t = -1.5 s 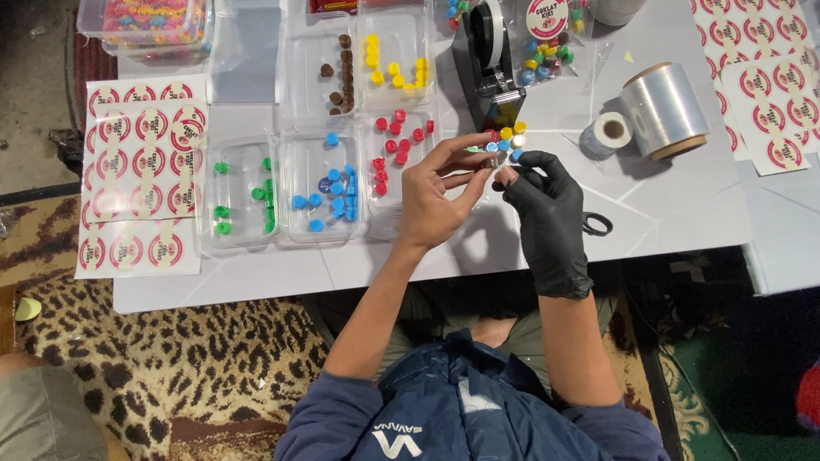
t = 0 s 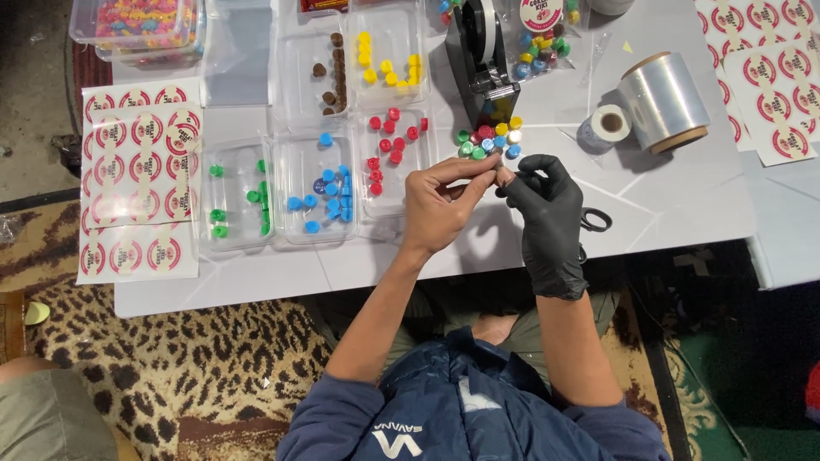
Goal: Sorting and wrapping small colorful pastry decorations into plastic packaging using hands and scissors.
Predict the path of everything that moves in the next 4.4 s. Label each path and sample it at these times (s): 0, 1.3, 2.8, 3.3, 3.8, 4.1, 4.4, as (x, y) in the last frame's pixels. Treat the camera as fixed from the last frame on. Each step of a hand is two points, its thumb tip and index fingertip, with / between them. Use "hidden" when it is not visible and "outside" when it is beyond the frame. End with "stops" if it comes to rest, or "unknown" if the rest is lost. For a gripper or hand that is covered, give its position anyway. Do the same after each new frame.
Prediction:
small brown chocolate in clear wrap: (500, 164) (506, 176) (497, 220) (496, 218) (496, 216) (495, 229) hidden
left hand: (493, 174)/(496, 155) (507, 169)/(499, 148) (499, 223)/(497, 188) (491, 215)/(490, 184) (490, 213)/(493, 187) (492, 231)/(491, 199) (487, 252)/(483, 210)
right hand: (499, 173)/(521, 167) (499, 180)/(517, 157) (486, 223)/(492, 208) (478, 236)/(496, 194) (490, 223)/(498, 201) (484, 233)/(492, 218) (479, 247)/(478, 235)

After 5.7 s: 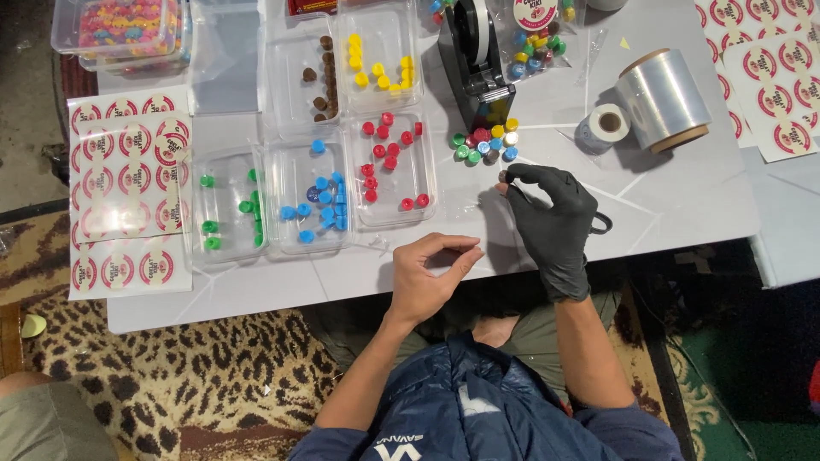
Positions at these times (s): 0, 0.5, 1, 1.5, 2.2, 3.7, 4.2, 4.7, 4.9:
small brown chocolate in clear wrap: (504, 178) (497, 170) (496, 169) (497, 166) (488, 159) (500, 167) stops
left hand: (482, 253)/(478, 242) (477, 253)/(476, 239) (480, 251)/(479, 238) (482, 252)/(480, 239) (489, 246)/(487, 233) (474, 256)/(477, 253) (447, 270)/(446, 266) (404, 273)/(382, 248) (409, 277)/(389, 249)
right hand: (497, 183)/(514, 172) (490, 174)/(504, 165) (488, 172)/(503, 168) (490, 170)/(497, 168) (488, 168)/(489, 159) (519, 155)/(545, 137) (526, 163)/(525, 154) (445, 249)/(445, 228) (416, 259)/(396, 243)

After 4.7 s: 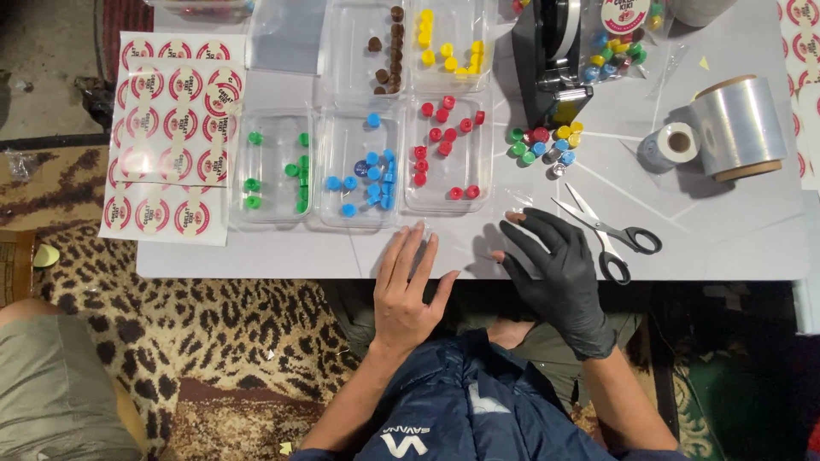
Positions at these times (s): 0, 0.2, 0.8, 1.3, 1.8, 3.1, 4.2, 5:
small piece of clear plastic film: (516, 205) (516, 205) (520, 207) (496, 286) (458, 267) (402, 187) (422, 194) (421, 193)
left hand: (452, 265)/(437, 236) (456, 270)/(440, 237) (470, 268)/(476, 254) (477, 309)/(477, 300) (431, 253)/(441, 208) (391, 203)/(385, 181) (422, 203)/(413, 190) (422, 203)/(410, 186)
right hand: (495, 246)/(500, 225) (460, 252)/(444, 232) (488, 278)/(508, 223) (518, 289)/(510, 286) (500, 288)/(466, 280) (446, 194)/(413, 182) (399, 13)/outside (378, 52)/(363, 49)

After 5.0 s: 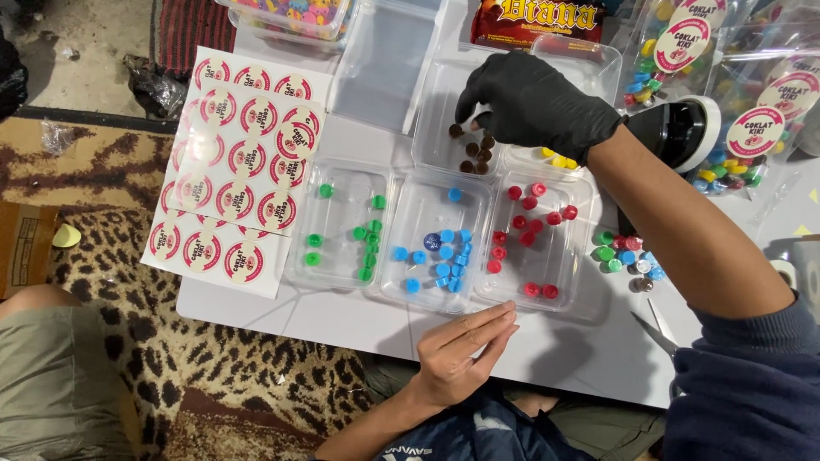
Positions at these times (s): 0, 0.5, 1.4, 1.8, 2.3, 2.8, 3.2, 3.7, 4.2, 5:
small brown chocolate: (471, 149) (469, 143) (607, 291) (641, 354) (668, 366) (656, 373) (634, 381) (621, 371) (607, 374) (632, 419)
small piece of clear plastic film: (514, 310) (511, 310) (552, 335) (603, 350) (623, 359) (615, 346) (625, 364) (623, 372) (616, 391) (641, 425)
left hand: (516, 326)/(513, 315) (512, 325)/(511, 316) (555, 354)/(549, 323) (597, 370)/(599, 335) (613, 383)/(615, 340) (610, 369)/(605, 324) (612, 374)/(621, 330) (608, 379)/(618, 332) (611, 401)/(598, 325) (650, 434)/(647, 338)
right hand: (477, 127)/(461, 121) (477, 153)/(456, 135) (600, 314)/(614, 285) (640, 371)/(654, 360) (669, 379)/(683, 361) (655, 389)/(670, 363) (634, 395)/(647, 374) (615, 383)/(628, 361) (610, 389)/(644, 355) (639, 439)/(664, 399)

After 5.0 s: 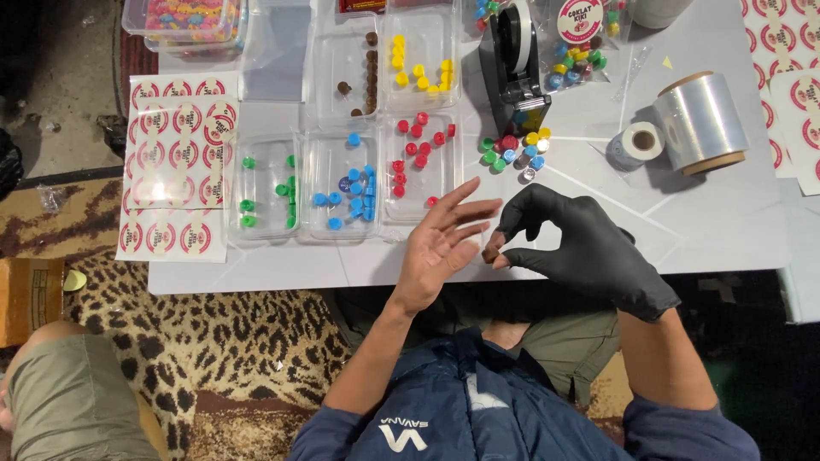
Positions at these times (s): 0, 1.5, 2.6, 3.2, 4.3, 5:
small brown chocolate: (491, 255) (495, 232) (482, 232) (485, 234) (494, 232) (492, 210)
small piece of clear plastic film: (491, 252) (495, 232) (487, 235) (490, 234) (496, 232) (493, 210)
left hand: (481, 246)/(474, 179) (476, 233)/(465, 184) (485, 236)/(478, 209) (487, 243)/(477, 208) (494, 240)/(488, 202) (490, 221)/(483, 186)
right hand: (491, 264)/(504, 226) (487, 248)/(507, 196) (495, 236)/(508, 210) (497, 234)/(507, 212) (496, 240)/(510, 204) (580, 257)/(580, 229)

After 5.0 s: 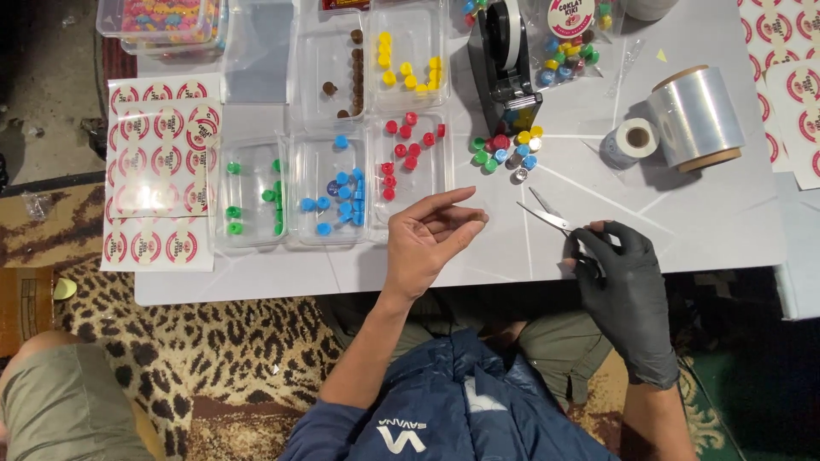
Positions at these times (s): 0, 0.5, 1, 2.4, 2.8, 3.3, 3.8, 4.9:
small brown chocolate: (483, 216) (469, 206) (465, 208) hidden hidden hidden hidden (484, 211)
black-handled scissors: (573, 232) (579, 222) (581, 235) (550, 258) (549, 253) (543, 248) (534, 239) (559, 222)
small piece of clear plastic film: (484, 216) (469, 206) (465, 208) hidden hidden hidden hidden (486, 211)
left hand: (481, 227)/(474, 191) (472, 211)/(459, 175) (469, 209)/(455, 172) (474, 209)/(512, 198) (480, 212)/(512, 197) (481, 212)/(511, 195) (479, 215)/(509, 199) (483, 221)/(472, 172)
right hand: (575, 259)/(574, 231) (591, 258)/(591, 222) (602, 266)/(600, 225) (613, 279)/(534, 269) (601, 276)/(572, 287) (599, 263)/(530, 261) (589, 258)/(518, 257) (566, 255)/(578, 218)

